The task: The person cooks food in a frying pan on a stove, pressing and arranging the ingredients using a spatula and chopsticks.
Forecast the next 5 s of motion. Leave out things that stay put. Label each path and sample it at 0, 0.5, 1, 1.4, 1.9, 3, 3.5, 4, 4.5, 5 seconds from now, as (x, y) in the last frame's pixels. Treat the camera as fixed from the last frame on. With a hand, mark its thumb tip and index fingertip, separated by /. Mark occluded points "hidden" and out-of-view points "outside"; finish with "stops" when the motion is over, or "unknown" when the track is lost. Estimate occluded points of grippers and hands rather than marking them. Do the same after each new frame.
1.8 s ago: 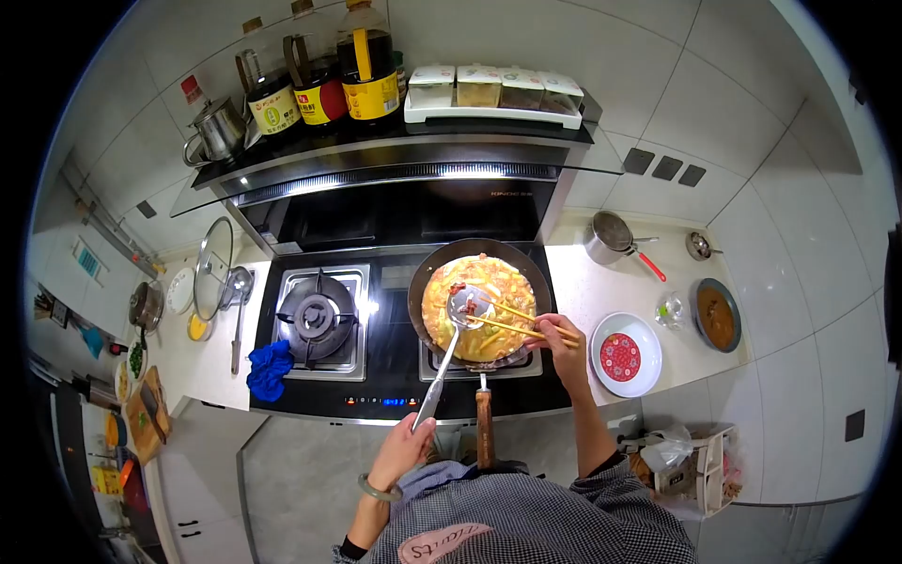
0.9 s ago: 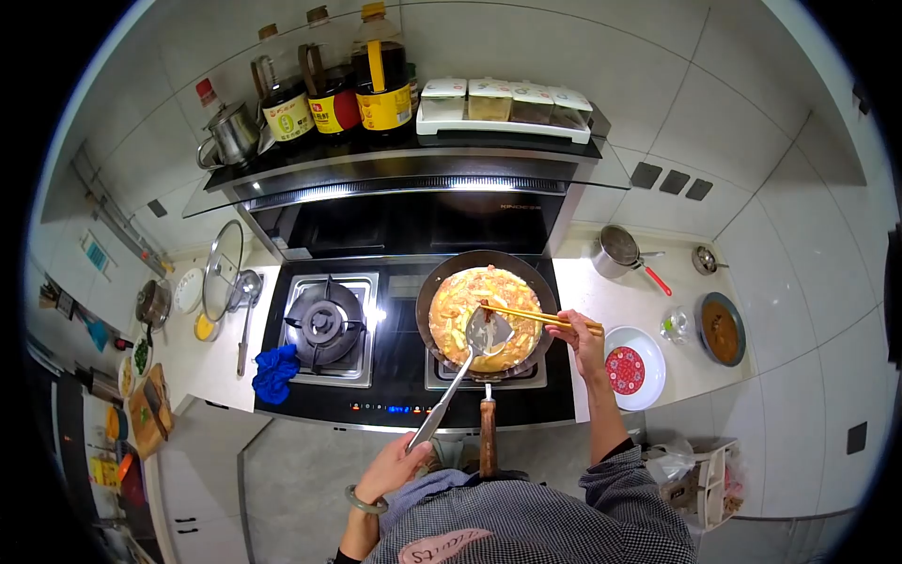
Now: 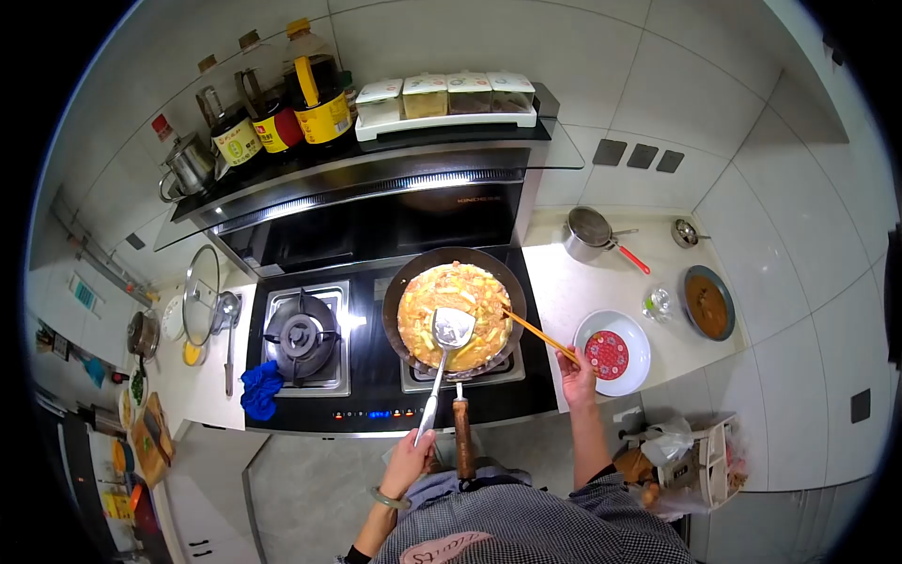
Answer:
metal spatula with red handle: (441, 369) (441, 371) (403, 341) (407, 349) (483, 396) outside outside outside (632, 545) (594, 391)
pair of wooden chopsticks: (543, 336) (509, 346) (488, 328) (478, 336) (553, 414) outside outside outside outside (632, 507)
dried red chili piece: (503, 307) (464, 316) (433, 289) (426, 301) (526, 365) hidden hidden hidden hidden hidden
left hand: (431, 434)/(433, 443) (426, 436)/(433, 439) (367, 425)/(368, 419) (369, 418)/(379, 420) (400, 472)/(413, 473) outside outside outside outside (589, 427)/(584, 437)
right hand: (579, 348)/(571, 348) (544, 358)/(535, 356) (525, 350)/(514, 345) (505, 348)/(496, 344) (579, 445)/(570, 435) outside outside outside outside (628, 542)/(628, 534)

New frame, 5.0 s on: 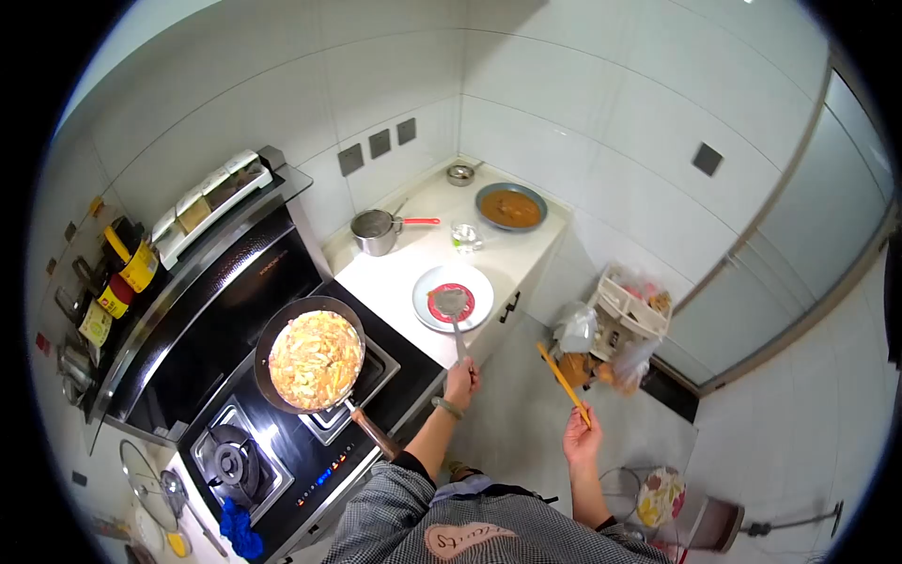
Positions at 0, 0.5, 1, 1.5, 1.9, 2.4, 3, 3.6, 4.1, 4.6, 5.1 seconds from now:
metal spatula with red handle: (457, 333) (458, 326) (455, 320) stops
pair of wooden chopsticks: (565, 384) (455, 284) (452, 280) (362, 328) (472, 301) (461, 286) (282, 466) (172, 558) (162, 529) (176, 542) (176, 542)
left hand: (467, 356)/(471, 367) (474, 356)/(476, 366) (456, 372)/(435, 372) (378, 440)/(378, 444) (393, 442)/(395, 438) (387, 445)/(378, 441) (301, 468)/(312, 454) outside (179, 543)/(172, 543) (198, 553)/(191, 556) (373, 448)/(386, 445)
right hand: (593, 410)/(586, 404) (464, 280)/(460, 279) (462, 274)/(458, 278) (381, 322)/(372, 325) (475, 312)/(476, 304) (466, 307)/(465, 298) (331, 477)/(312, 476) (276, 472)/(260, 462) (274, 464)/(260, 453) (386, 386)/(386, 377) (461, 339)/(458, 344)

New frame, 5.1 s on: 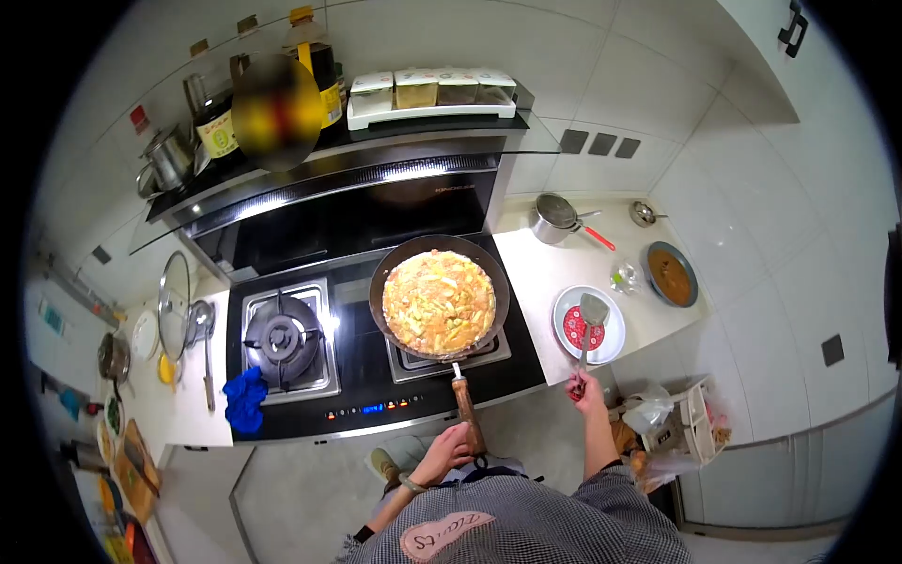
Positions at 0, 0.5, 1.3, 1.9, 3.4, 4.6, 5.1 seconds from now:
metal spatula with red handle: (586, 343) (516, 295) (439, 308) (493, 343) (482, 339) (473, 313) (490, 344)
left hand: (459, 426)/(467, 426) (481, 431)/(480, 432) (475, 430)/(476, 436) stops
right hand: (580, 369)/(574, 371) (546, 349)/(545, 336) (472, 332)/(470, 319) (536, 376)/(530, 359) (523, 373)/(516, 354) (503, 325)/(493, 324) (550, 378)/(538, 359)

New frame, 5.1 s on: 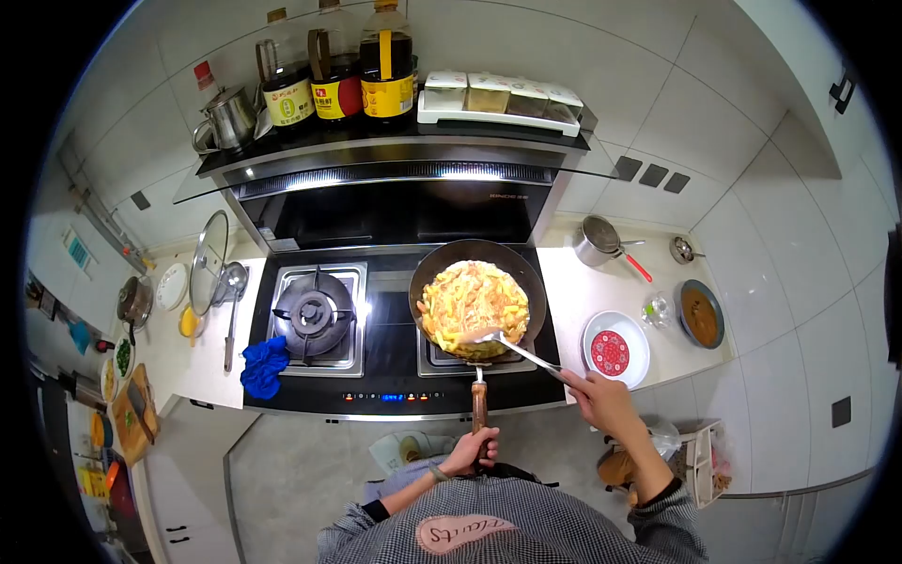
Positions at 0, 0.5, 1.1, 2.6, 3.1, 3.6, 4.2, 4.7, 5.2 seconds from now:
metal spatula with red handle: (523, 352) (543, 357) (559, 295) (549, 338) (559, 308) (517, 271) (524, 332) (527, 339) (510, 322)
right hand: (576, 394)/(568, 373) (593, 391)/(586, 373) (584, 317)/(584, 310) (595, 361)/(588, 347) (592, 336)/(590, 322) (545, 299)/(545, 290) (590, 349)/(576, 337) (570, 356)/(565, 346) (549, 357)/(546, 341)

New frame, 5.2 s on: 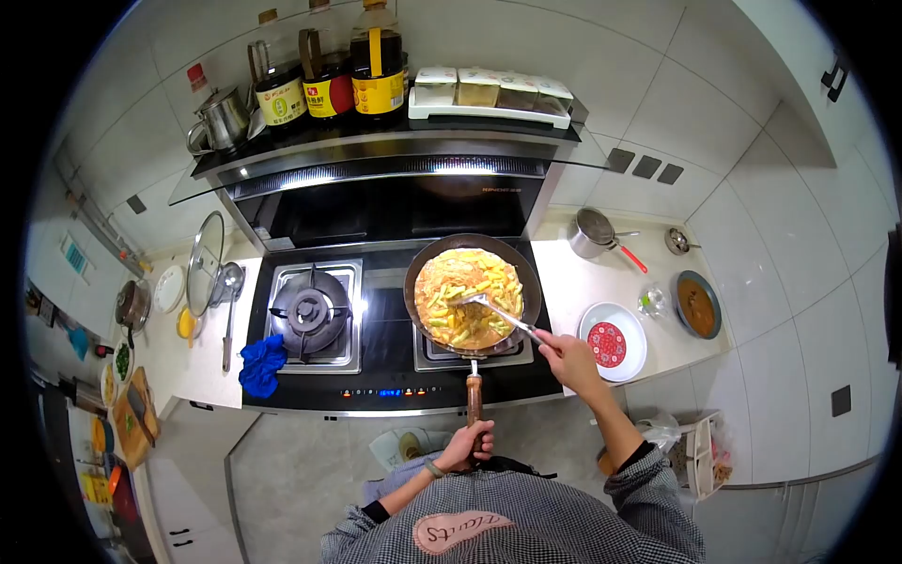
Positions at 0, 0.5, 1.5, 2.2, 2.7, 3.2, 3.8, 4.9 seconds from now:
metal spatula with red handle: (505, 314) (507, 321) (502, 348) (502, 348) (502, 348) (502, 348) (502, 348) (500, 339)
white bowl with red patterned center: (610, 343) (610, 343) (610, 343) (610, 343) (610, 343) (610, 343) (589, 330) (582, 313)
left hand: (489, 422)/(484, 432) (489, 422)/(482, 433) (487, 422)/(489, 432) (386, 508)/(397, 521) (397, 512)/(397, 498) (394, 507)/(394, 494) (399, 500)/(394, 492) (400, 491)/(393, 487)
right hand: (544, 348)/(540, 332) (547, 363)/(544, 345) (541, 391)/(545, 376) (526, 452)/(528, 460) (531, 450)/(533, 459) (607, 394)/(595, 398) (596, 364)/(598, 366) (515, 388)/(528, 362)

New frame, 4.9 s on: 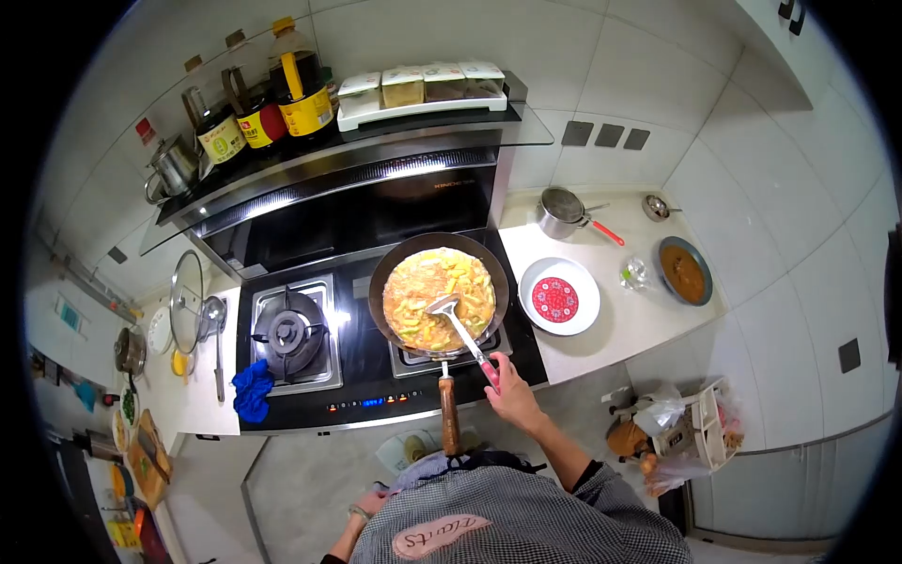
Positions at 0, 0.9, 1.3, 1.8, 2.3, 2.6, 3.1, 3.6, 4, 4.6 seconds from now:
metal spatula with red handle: (467, 337) (478, 283) (449, 324) (484, 336) (497, 333) (495, 296) (442, 285) (479, 330) (480, 341) (445, 320)
left hand: (396, 497)/(390, 494) (375, 493)/(365, 492) (439, 420)/(442, 416) (466, 423)/(464, 435) stops
right hand: (487, 385)/(497, 357) (501, 313)/(493, 307) (496, 359)/(486, 337) (528, 375)/(518, 349) (531, 368)/(530, 344) (522, 330)/(524, 312) (473, 311)/(471, 294) (543, 350)/(525, 334) (522, 368)/(513, 350) (485, 353)/(475, 334)

